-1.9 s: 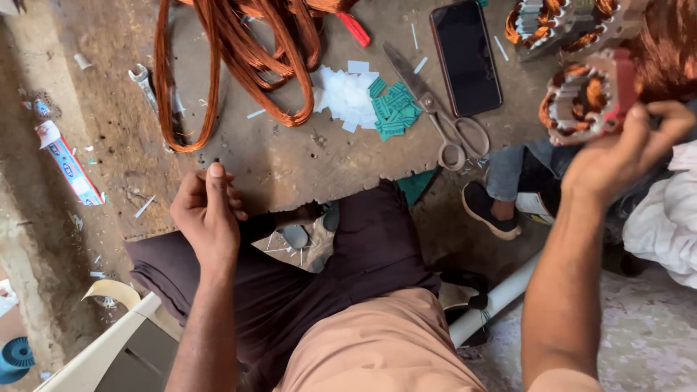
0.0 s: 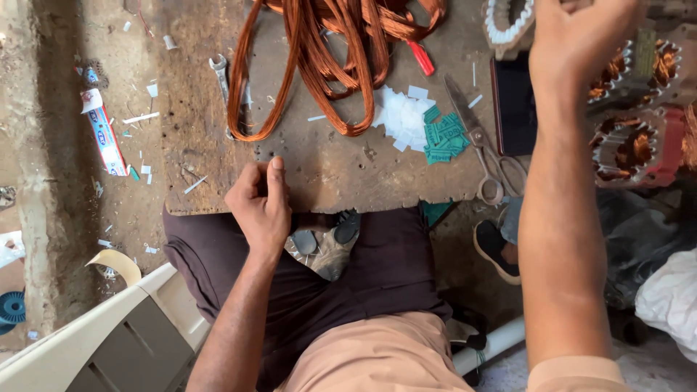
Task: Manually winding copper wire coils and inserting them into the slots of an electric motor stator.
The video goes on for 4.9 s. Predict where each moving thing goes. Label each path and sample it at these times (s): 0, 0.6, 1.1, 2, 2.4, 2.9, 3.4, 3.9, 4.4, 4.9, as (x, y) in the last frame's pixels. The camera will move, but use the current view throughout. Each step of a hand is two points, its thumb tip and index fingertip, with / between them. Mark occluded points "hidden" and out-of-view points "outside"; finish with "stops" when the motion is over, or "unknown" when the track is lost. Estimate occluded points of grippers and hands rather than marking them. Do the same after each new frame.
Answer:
bare steel stator core: (509, 24) (331, 182) (320, 168) (311, 178) stops
copper wire coil: (262, 71) (262, 71) (262, 71) (241, 86) (250, 86) (318, 256) (342, 281) (358, 284) (376, 281) (392, 278)
left hand: (275, 159)/(277, 179) (295, 183)/(295, 164) (293, 183)/(287, 168) (307, 7)/(292, 9) (176, 13)/(194, 55) (257, 282)/(289, 261) (300, 298)/(327, 289) (364, 319)/(356, 307) (358, 302)/(361, 316) (303, 288)/(309, 298)
right hand: outside (357, 173)/(351, 153) (379, 164)/(379, 159) (374, 168)/(376, 163) (375, 169)/(376, 164) (409, 279)/(416, 193) (362, 259)/(370, 224) (396, 271)/(383, 257) (393, 296)/(366, 284) (474, 282)/(464, 283)

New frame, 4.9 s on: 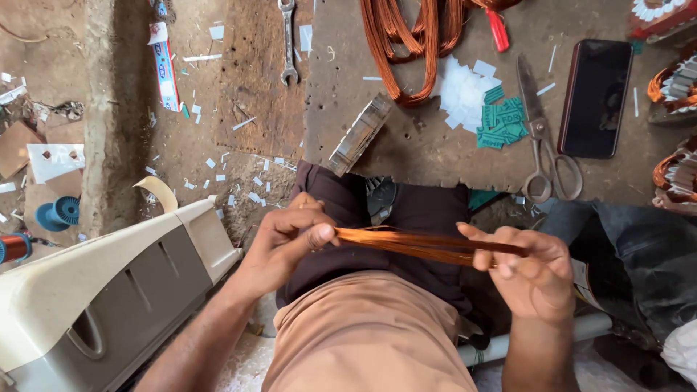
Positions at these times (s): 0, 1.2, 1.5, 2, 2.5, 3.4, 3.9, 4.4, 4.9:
copper wire coil: (419, 245) (411, 213) (381, 216) (408, 222) (388, 200) (463, 209) (390, 141) (386, 141) (384, 143)
left hand: (332, 234)/(334, 246) (353, 189)/(358, 215) (367, 193)/(369, 222) (357, 190)/(362, 218) (368, 200)/(381, 199) (302, 88)/(315, 93) (345, 139)/(351, 135) (342, 128)/(342, 129) (343, 131)/(341, 131)
right hand: (504, 266)/(493, 265) (500, 216)/(488, 205) (389, 214)/(394, 188) (442, 226)/(449, 206) (388, 234)/(394, 220) (452, 229)/(459, 221) (374, 160)/(382, 151) (371, 159)/(375, 147) (369, 160)/(374, 151)

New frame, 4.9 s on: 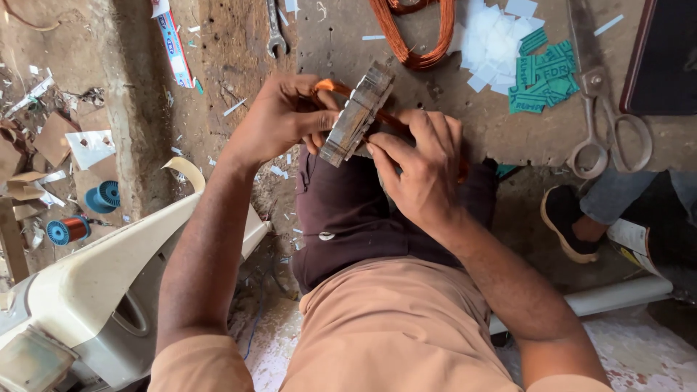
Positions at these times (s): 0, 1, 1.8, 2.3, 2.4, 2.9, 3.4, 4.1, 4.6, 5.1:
copper wire coil: (388, 122) (379, 140) (406, 149) (382, 140) (382, 140) (382, 140) (382, 140) (370, 135) (370, 140) (395, 142)
green insulation paper strip: hidden hidden (515, 101) (491, 154) (492, 154) (492, 166) (421, 215) (382, 122) hidden hidden
left hand: (338, 114)/(336, 114) (332, 106)/(346, 89) (346, 96)/(344, 83) (326, 196)/(313, 195) (397, 223)/(388, 211) (432, 222)/(431, 205) (401, 222)/(410, 201) (321, 95)/(334, 76) (340, 97)/(341, 85) (335, 95)/(337, 81)
right hand: (369, 148)/(373, 137) (389, 128)/(384, 115) (513, 123)/(521, 108) (491, 167)/(500, 147) (491, 167)/(499, 154) (492, 174)/(501, 164) (418, 221)/(430, 201) (383, 128)/(388, 115) (379, 127)/(383, 115) (455, 139)/(450, 122)

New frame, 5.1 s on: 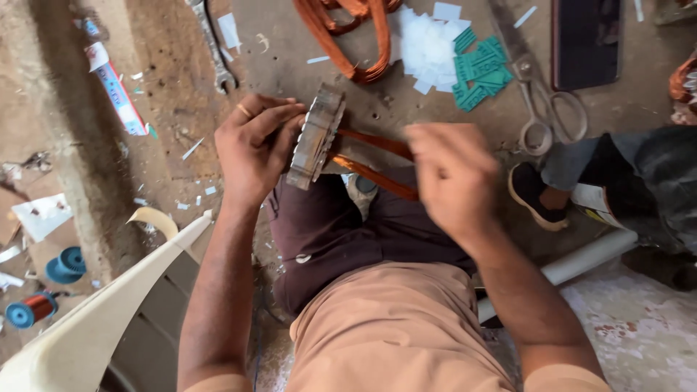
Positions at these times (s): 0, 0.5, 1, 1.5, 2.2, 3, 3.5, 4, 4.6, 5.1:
bare steel stator core: (316, 136) (317, 141) (317, 141) (317, 141) (324, 136) (322, 136) (322, 137) (321, 134) (331, 116) (331, 116)
copper wire coil: (365, 156) (357, 155) (357, 155) (357, 155) (349, 142) (364, 156) (387, 161) (398, 167) (435, 198) (463, 155)
green insulation paper strip: hidden (458, 143) (393, 221) (376, 233) (340, 157) hidden hidden hidden hidden hidden
left hand: (300, 120)/(300, 107) (251, 129)/(254, 120) (382, 231)/(381, 213) (348, 237)/(347, 231) (300, 153)/(303, 142) (284, 140)/(290, 125) (300, 123)/(304, 112) (306, 127)/(310, 117) (475, 162)/(473, 155) (518, 128)/(485, 114)
right hand: (420, 143)/(413, 128) (459, 152)/(468, 128) (406, 224)/(409, 207) (377, 231)/(380, 212) (343, 167)/(346, 153) (428, 183)/(424, 173) (452, 178)/(444, 177) (472, 194)/(468, 175) (491, 197)/(487, 180) (409, 183)/(384, 166)

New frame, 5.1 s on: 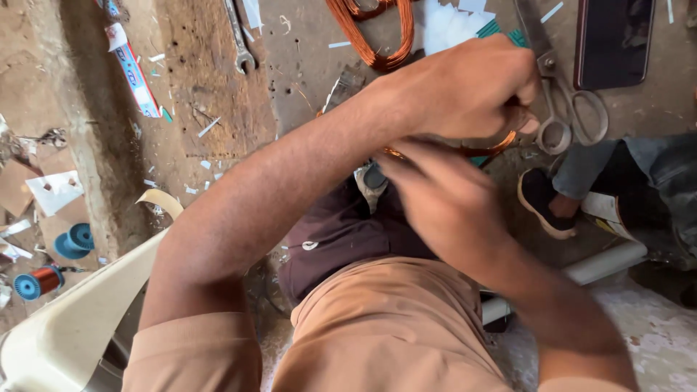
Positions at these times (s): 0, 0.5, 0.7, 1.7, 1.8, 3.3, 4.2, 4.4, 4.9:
bare steel stator core: (345, 89) (345, 89) (345, 89) (345, 89) (345, 89) (335, 124) stops
copper wire coil: (474, 149) (408, 165) (436, 132) (392, 123) (391, 131) (373, 119) (341, 109) stops
left hand: (532, 123)/(499, 108) (522, 121)/(485, 108) (516, 92)/(485, 80) outside (247, 3)/(264, 40) (317, 129)/(322, 123) (319, 118)/(316, 105) (314, 120)/(322, 111) (315, 118)/(324, 110)
right hand: (417, 174)/(392, 155) (450, 185)/(437, 180) (432, 168)/(414, 155) (368, 153)/(363, 141) (362, 155)/(360, 148) (347, 156)/(350, 146) (349, 160)/(349, 152) (351, 158)/(351, 147) (349, 157)/(343, 150)

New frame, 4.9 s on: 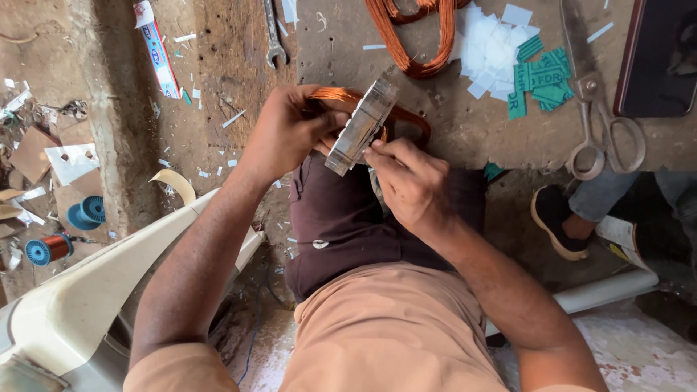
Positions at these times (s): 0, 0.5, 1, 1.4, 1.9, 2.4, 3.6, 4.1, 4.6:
copper wire coil: (370, 111) (370, 116) (382, 122) (392, 136) (391, 142) (389, 145) (386, 150) (388, 147) (403, 156)
left hand: (344, 116)/(353, 109) (341, 119)/(348, 113) (332, 123)/(329, 115) (337, 112)/(351, 106) (347, 116)/(357, 112) (352, 112)/(355, 115) (340, 113)/(352, 105) (349, 98)/(384, 60) (350, 111)/(355, 100)
right hand: (374, 158)/(369, 151) (391, 172)/(381, 140) (419, 142)/(432, 101) (448, 161)/(452, 148) (408, 138)/(410, 134) (401, 129)/(400, 113) (399, 129)/(392, 113) (401, 130)/(397, 118) (431, 156)/(432, 145)

